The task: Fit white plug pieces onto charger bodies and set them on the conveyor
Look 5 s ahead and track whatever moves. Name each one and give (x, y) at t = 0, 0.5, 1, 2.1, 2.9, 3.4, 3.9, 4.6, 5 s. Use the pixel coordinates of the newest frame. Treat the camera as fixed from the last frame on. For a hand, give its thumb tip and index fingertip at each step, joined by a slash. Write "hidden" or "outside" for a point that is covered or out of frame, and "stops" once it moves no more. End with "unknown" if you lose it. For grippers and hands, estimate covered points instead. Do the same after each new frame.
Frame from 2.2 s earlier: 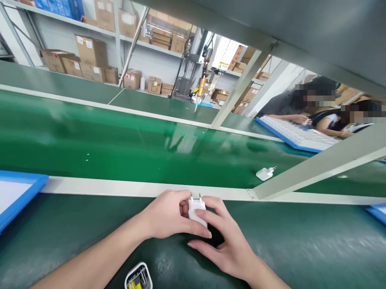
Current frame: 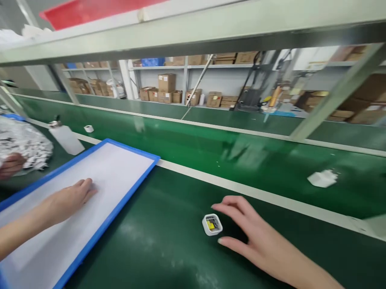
white charger body: (212, 225) (212, 225) (223, 224) (255, 213) (254, 215) (254, 207) (255, 208) (255, 211) (254, 208)
white two-pin plug piece: (170, 208) (253, 217) (259, 218) (271, 230) (259, 227) (265, 216) (274, 225) (267, 226) (266, 226)
right hand: (226, 230)/(218, 207) (247, 230)/(249, 205) (264, 213)/(263, 217) (270, 218)/(266, 216) (270, 219)/(259, 208) (274, 215)/(271, 209) (276, 220)/(271, 211) (271, 217)/(266, 219) (272, 218)/(267, 222)

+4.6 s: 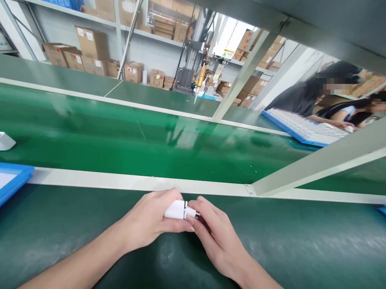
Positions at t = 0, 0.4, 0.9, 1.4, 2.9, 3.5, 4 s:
white charger body: (175, 210) (174, 207) (176, 213) (182, 219) (181, 216) (183, 219) (184, 220)
white two-pin plug piece: (190, 211) (189, 212) (190, 213) (196, 219) (196, 215) (196, 218) (196, 219)
left hand: (192, 225)/(176, 213) (194, 223)/(176, 214) (195, 230)/(174, 217) (206, 237)/(183, 225) (204, 231)/(183, 223) (205, 236)/(183, 225) (205, 237)/(182, 224)
right hand: (190, 214)/(185, 218) (190, 216)/(185, 221) (189, 216)/(187, 224) (197, 215)/(194, 226) (196, 212)/(193, 222) (198, 216)/(195, 225) (198, 213)/(196, 225)

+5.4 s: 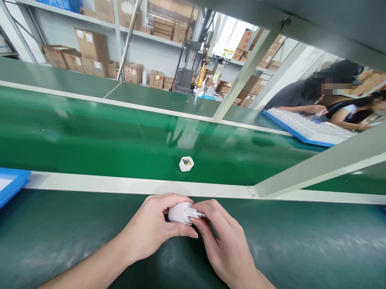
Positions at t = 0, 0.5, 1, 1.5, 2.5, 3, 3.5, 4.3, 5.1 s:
white charger body: (179, 213) (178, 214) (182, 225) (177, 205) (125, 150) (248, 177) stops
white two-pin plug piece: (192, 213) (192, 213) (195, 224) (192, 202) (129, 143) (255, 175) stops
white charger body: (186, 164) (186, 164) (186, 164) (186, 164) hidden hidden (154, 260) hidden (192, 228)
white two-pin plug piece: hidden hidden hidden hidden hidden outside outside (211, 272) (206, 230)
left hand: (200, 232)/(195, 209) (202, 230)/(193, 217) (203, 245)/(191, 229) (193, 216)/(189, 198) (134, 148)/(136, 145) outside outside outside/(189, 260) (192, 243)/(186, 227)
right hand: (198, 216)/(191, 213) (194, 212)/(190, 216) (196, 225)/(193, 234) (213, 194)/(216, 182) unknown

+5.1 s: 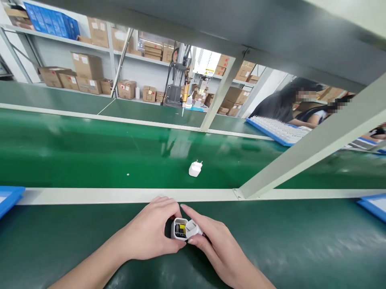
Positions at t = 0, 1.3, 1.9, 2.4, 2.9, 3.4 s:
white charger body: (180, 229) (179, 243) (174, 242) (175, 243) (182, 231) (183, 237)
white two-pin plug piece: (193, 230) (191, 238) (185, 245) (185, 244) (184, 215) (186, 218)
left hand: (180, 243)/(174, 228) (181, 260)/(172, 240) (180, 256)/(171, 239) (180, 256)/(170, 242) (190, 249)/(179, 233) (192, 259)/(174, 236)
right hand: (190, 236)/(181, 210) (193, 242)/(187, 237) (190, 244)/(184, 245) (188, 242)/(189, 257) (191, 243)/(192, 221) (185, 243)/(176, 235)

